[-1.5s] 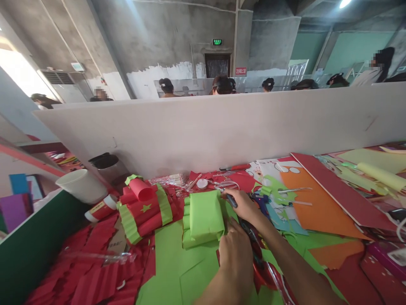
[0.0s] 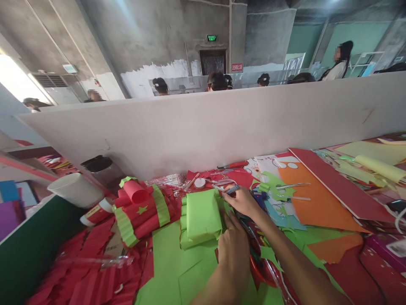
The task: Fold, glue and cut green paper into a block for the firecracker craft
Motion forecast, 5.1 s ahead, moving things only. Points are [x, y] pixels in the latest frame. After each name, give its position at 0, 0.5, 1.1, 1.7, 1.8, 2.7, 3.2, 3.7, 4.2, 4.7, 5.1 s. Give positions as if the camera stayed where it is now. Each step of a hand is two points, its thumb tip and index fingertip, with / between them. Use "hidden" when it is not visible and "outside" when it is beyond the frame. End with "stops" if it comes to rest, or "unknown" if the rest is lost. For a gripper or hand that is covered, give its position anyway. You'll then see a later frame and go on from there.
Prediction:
blue-grey pen: [231, 191] [232, 190] [231, 191] [242, 181] [245, 179] [234, 191] [234, 192] [223, 193] [238, 190] [241, 187] [225, 183]
long green paper strip: [225, 208] [225, 208] [225, 208] [225, 208] [225, 208] [225, 208] [225, 208] [225, 208] [229, 261] [206, 297] outside
green paper block: [201, 217] [201, 217] [201, 217] [201, 217] [201, 217] [201, 217] [201, 217] [201, 217] [202, 218] [204, 198] [196, 206]
left hand: [229, 233]/[231, 214] [230, 232]/[232, 213] [230, 232]/[233, 215] [239, 236]/[240, 214] [251, 239]/[253, 225] [215, 207]/[218, 196] [216, 204]/[217, 185] [196, 224]/[192, 189] [192, 247]/[191, 206] [198, 221]/[193, 196] [168, 262]/[185, 237]
right hand: [224, 195]/[224, 198] [225, 194]/[224, 198] [225, 195]/[224, 199] [230, 184]/[229, 186] [233, 182]/[233, 182] [227, 195]/[226, 196] [226, 195]/[223, 197] [228, 211]/[224, 203] [234, 203]/[237, 196] [231, 205]/[242, 190] [211, 205]/[229, 195]

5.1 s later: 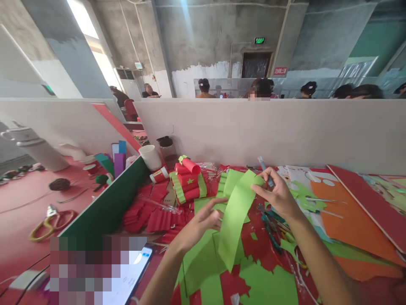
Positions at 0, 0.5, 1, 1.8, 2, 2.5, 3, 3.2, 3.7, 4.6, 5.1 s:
blue-grey pen: [266, 173] [262, 205] [231, 200] [235, 215] [243, 208] [238, 213] stops
long green paper strip: [233, 218] [220, 224] [218, 274] [215, 275] stops
left hand: [220, 211]/[226, 204] [205, 230]/[203, 234] [212, 241]/[210, 238] [225, 226]/[224, 226] [210, 216]/[211, 210] [217, 224]/[219, 210] stops
right hand: [253, 185]/[267, 183] [249, 216]/[261, 215] [226, 216]/[226, 216] [229, 210]/[233, 217] [237, 207]/[235, 207] [230, 213]/[232, 214] [229, 213]/[231, 215] [229, 213]/[231, 215] [230, 213]/[232, 216] [230, 215]/[231, 219] [231, 215]/[232, 219]

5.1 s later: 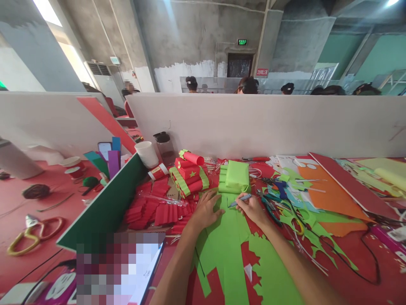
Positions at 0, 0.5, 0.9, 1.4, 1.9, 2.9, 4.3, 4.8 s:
blue-grey pen: [240, 200] [244, 197] [239, 200] [238, 201] [238, 200] [246, 197] [242, 191] [252, 191]
long green paper strip: [232, 248] [232, 248] [232, 239] [230, 239] [230, 239] [230, 239] [231, 221] [234, 217]
left hand: [222, 212]/[221, 196] [221, 210]/[220, 208] [219, 202]/[219, 202] [219, 202]/[219, 201] [219, 202]/[219, 201] [217, 201]/[219, 201] [230, 200]/[229, 202] [222, 196]/[224, 197]
right hand: [236, 200]/[237, 204] [238, 195]/[238, 201] [235, 200]/[232, 201] [234, 201]/[232, 202] [234, 201]/[232, 203] [240, 195]/[235, 194] [235, 200]/[241, 199] [243, 195]/[249, 196]

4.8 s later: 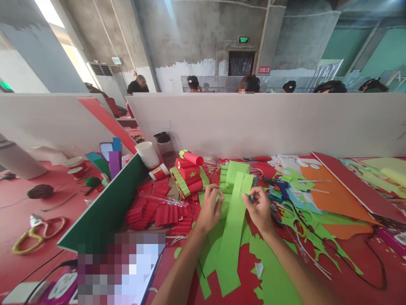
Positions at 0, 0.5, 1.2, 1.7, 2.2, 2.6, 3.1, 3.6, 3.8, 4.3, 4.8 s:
blue-grey pen: [253, 191] [245, 193] [237, 203] stops
long green paper strip: [235, 219] [235, 227] [232, 238] [232, 237] [232, 237] [232, 237] [232, 237] [227, 226] stops
left hand: [222, 197]/[224, 198] [219, 192]/[219, 193] [219, 200]/[218, 203] [219, 201]/[217, 203] [219, 201]/[217, 203] [218, 201]/[217, 203] [218, 200]/[216, 203] [218, 198]/[216, 197] stops
right hand: [243, 196]/[250, 197] [235, 203]/[239, 202] [232, 204]/[229, 202] [230, 204]/[232, 207] [230, 205]/[232, 208] [231, 206]/[232, 209] [231, 205]/[233, 209] [230, 206]/[229, 207] stops

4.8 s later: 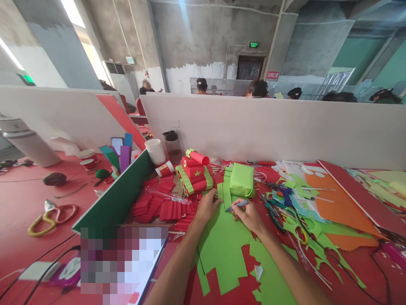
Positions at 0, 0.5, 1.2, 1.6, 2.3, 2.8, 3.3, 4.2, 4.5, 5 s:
long green paper strip: [228, 226] [228, 226] [228, 226] [224, 224] [223, 223] [223, 223] [223, 223] [224, 216] stops
left hand: [221, 201]/[218, 200] [221, 201]/[219, 200] [220, 198]/[217, 199] [219, 199]/[219, 197] stops

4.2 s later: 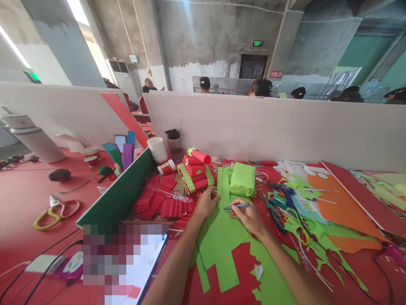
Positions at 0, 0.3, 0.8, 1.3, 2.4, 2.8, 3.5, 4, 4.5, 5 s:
blue-grey pen: [238, 206] [238, 206] [236, 207] [237, 207] [237, 211] [237, 213] [236, 217] [236, 220] [236, 223] [247, 206]
long green paper strip: [225, 215] [224, 215] [224, 215] [224, 215] [224, 215] [224, 215] [224, 215] [224, 215] [224, 215] [225, 201]
right hand: [232, 207]/[231, 209] [232, 206]/[231, 208] [231, 206]/[229, 208] [231, 207]/[230, 211] [232, 210]/[231, 214] [232, 213]/[231, 218] [231, 218]/[231, 224] [230, 223]/[232, 229] [231, 224]/[232, 231] [240, 206]/[234, 202]

